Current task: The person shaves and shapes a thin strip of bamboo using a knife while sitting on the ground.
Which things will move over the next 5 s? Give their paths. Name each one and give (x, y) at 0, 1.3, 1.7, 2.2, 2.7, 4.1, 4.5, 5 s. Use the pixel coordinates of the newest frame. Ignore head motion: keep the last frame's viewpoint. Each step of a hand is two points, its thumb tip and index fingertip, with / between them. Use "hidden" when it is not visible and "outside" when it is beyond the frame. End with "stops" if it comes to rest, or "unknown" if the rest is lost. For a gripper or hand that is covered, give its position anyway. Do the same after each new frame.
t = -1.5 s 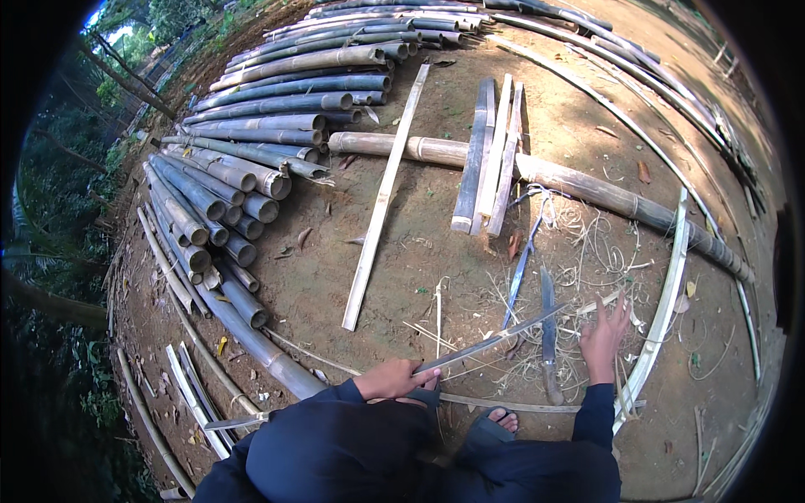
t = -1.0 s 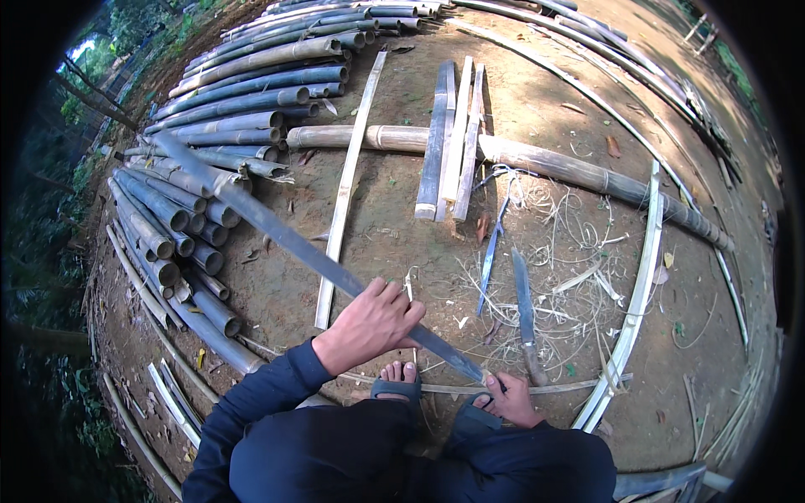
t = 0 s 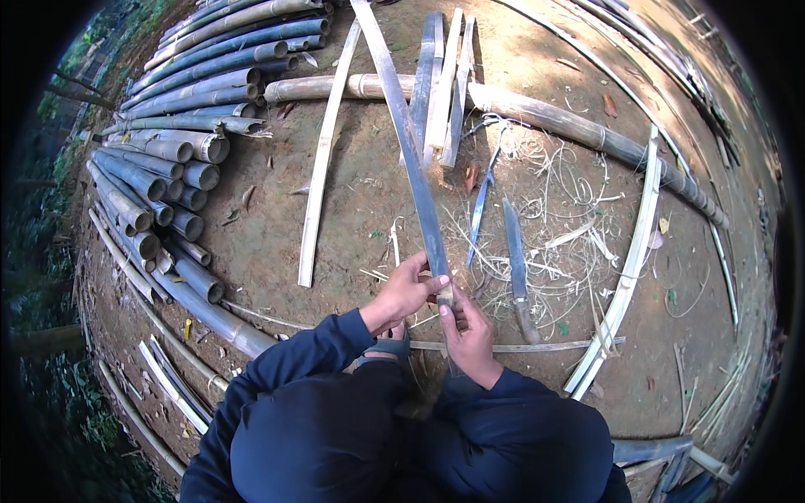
short dark-skinned bamboo strip: (413, 170) (466, 199) (510, 233) (494, 217) (482, 220) (469, 223) stops
machete knife: (517, 267) (517, 267) (516, 261) (515, 256) (540, 244) (425, 267) (499, 186) (510, 177)
left hand: (449, 277)/(449, 265) (444, 296)/(452, 288) (453, 321)/(447, 330) (431, 295)/(437, 313) (419, 296)/(422, 312) (390, 310)/(395, 331) (385, 310)/(387, 335) (378, 320)/(374, 345)
right hand: (445, 307)/(455, 283) (469, 266)/(462, 260) (505, 218)/(495, 223) (513, 303)/(530, 286) (534, 296)/(535, 295) (493, 287)/(475, 265) (530, 235)/(522, 211) (544, 219)/(539, 199)

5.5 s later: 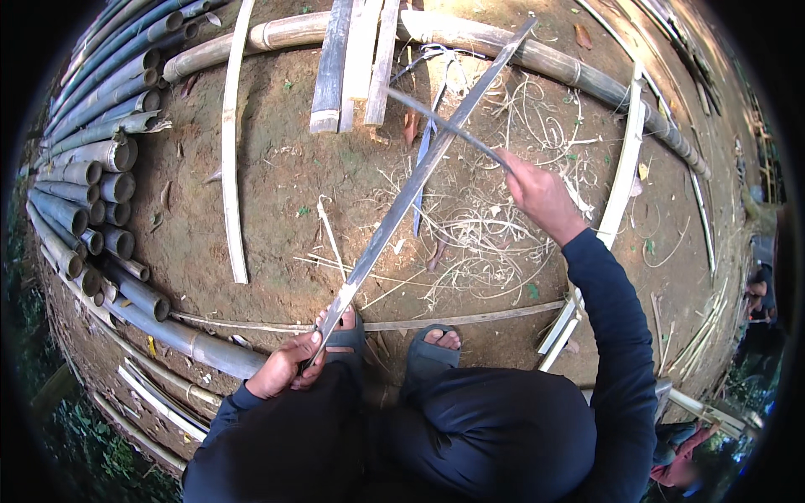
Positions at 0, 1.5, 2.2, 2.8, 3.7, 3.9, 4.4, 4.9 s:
short dark-skinned bamboo strip: (415, 182) (378, 134) (379, 161) (381, 152) (381, 148) (382, 149) (367, 56) outside
machete knife: (455, 131) (422, 123) (395, 148) (440, 91) (449, 86) (392, 143) (498, 238) (496, 256)
left hand: (314, 335)/(315, 362) (304, 288)/(309, 336) (299, 304)/(308, 351) (306, 310)/(309, 349) (297, 318)/(298, 360) (296, 315)/(296, 358) (278, 198)/(279, 240) (369, 58)/(358, 69)
right hand: (511, 165)/(504, 143) (483, 158)/(472, 139) (464, 164)/(460, 156) (486, 134)/(483, 129) (484, 120)/(482, 115) (463, 167)/(458, 152) (490, 288)/(508, 261) (508, 321)/(534, 303)

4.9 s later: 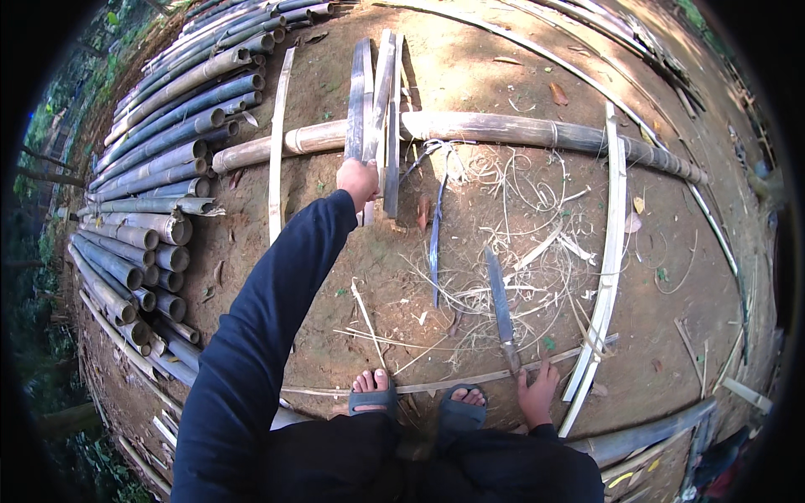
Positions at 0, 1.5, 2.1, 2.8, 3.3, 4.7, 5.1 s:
short dark-skinned bamboo strip: (357, 111) (348, 127) stops
machete knife: (501, 308) (501, 308) (501, 308) (501, 308) (505, 310) (535, 233) (745, 324)
long wide bamboo strip: (613, 239) (604, 246) (629, 120) (324, 121) outside (414, 84) (429, 96)
right hand: (526, 374)/(549, 353) (564, 344)/(563, 350) (631, 349)/(636, 352) (525, 249)/(566, 213) (507, 359)/(530, 348) (487, 345)/(482, 342) (552, 372)/(532, 357)

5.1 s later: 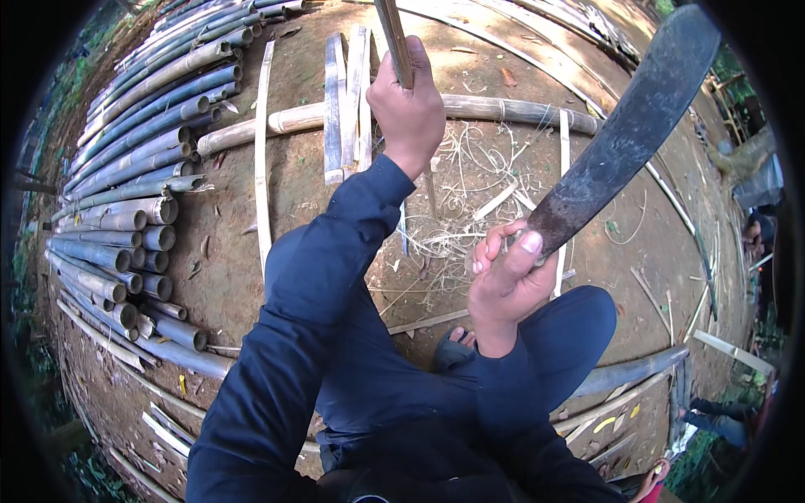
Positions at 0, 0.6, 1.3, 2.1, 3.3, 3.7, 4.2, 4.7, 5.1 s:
machete knife: (616, 151) (441, 183) (428, 189) (432, 182) (447, 183) (562, 104) (465, 132) (437, 175) (461, 182)
long wide bamboo strip: (405, 75) (414, 76) (275, 89) (273, 118) (322, 110) (335, 118) (355, 98) (319, 98) (348, 91)
left hand: (419, 40)/(421, 74) outside unknown
right hand: (507, 226)/(492, 227) (443, 241)/(446, 254) (433, 255)/(437, 265) (447, 229)/(449, 250) (458, 225)/(454, 252) (564, 205)/(505, 213) (499, 203)/(476, 237) (463, 211)/(462, 241) (465, 224)/(463, 251)

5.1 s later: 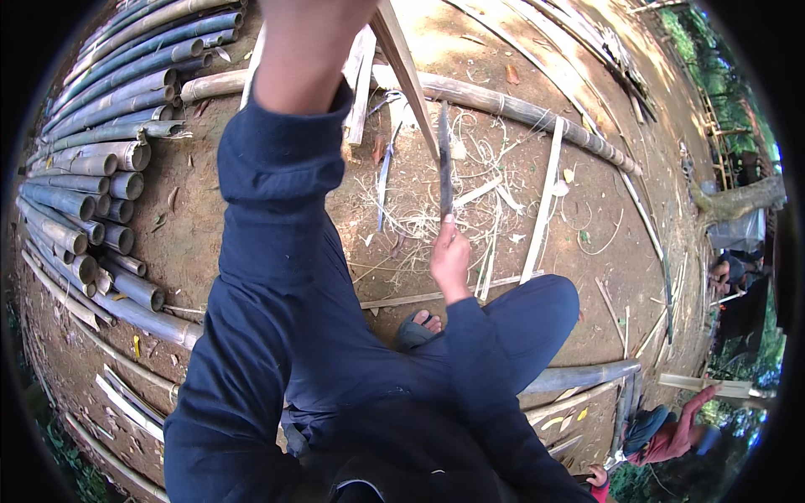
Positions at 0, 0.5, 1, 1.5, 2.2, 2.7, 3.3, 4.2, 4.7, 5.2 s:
machete knife: (445, 170) (423, 137) (412, 187) (383, 177) (406, 209) (383, 207) (380, 202) (428, 224) (438, 203) (429, 213)
long wide bamboo strip: (398, 57) (354, 62) (312, 132) (260, 142) (266, 155) (282, 160) (290, 151) (334, 155) (374, 163) (366, 181)
right hand: (441, 212)/(434, 237) (428, 222)/(425, 233) (410, 240)/(411, 259) (393, 236)/(392, 255) (403, 246)/(401, 267) (395, 248)/(400, 261) (393, 248)/(393, 270) (419, 238)/(424, 259) (448, 242)/(452, 245) (437, 257)/(437, 260)

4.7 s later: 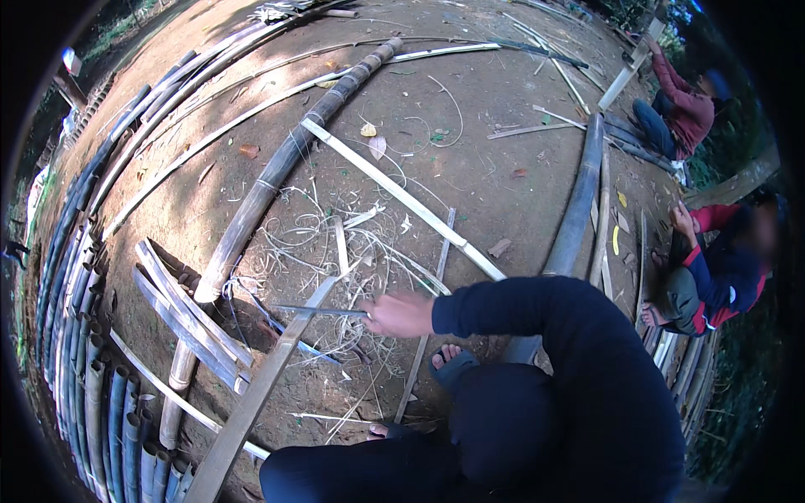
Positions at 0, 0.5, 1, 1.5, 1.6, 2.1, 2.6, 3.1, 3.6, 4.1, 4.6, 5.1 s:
machete knife: (330, 312) (343, 310) (342, 302) (337, 314) (311, 355) (347, 293) (314, 326) (355, 278) (351, 290) (357, 297) (366, 288) (361, 291)
long wide bamboo strip: (258, 390) (272, 400) (258, 418) (280, 433) (281, 436) (291, 434) (289, 433) (247, 499) outside outside outside (102, 335)
right hand: (371, 320)/(378, 313) (387, 325)/(392, 321) (388, 325)/(392, 321) (381, 333)/(389, 329) (373, 344)/(382, 337) (381, 312)/(388, 310) (371, 320)/(379, 314) (386, 293)/(397, 293) (387, 299)/(398, 298) (391, 307)/(400, 306) (399, 305)/(403, 285) (353, 346)/(354, 339)

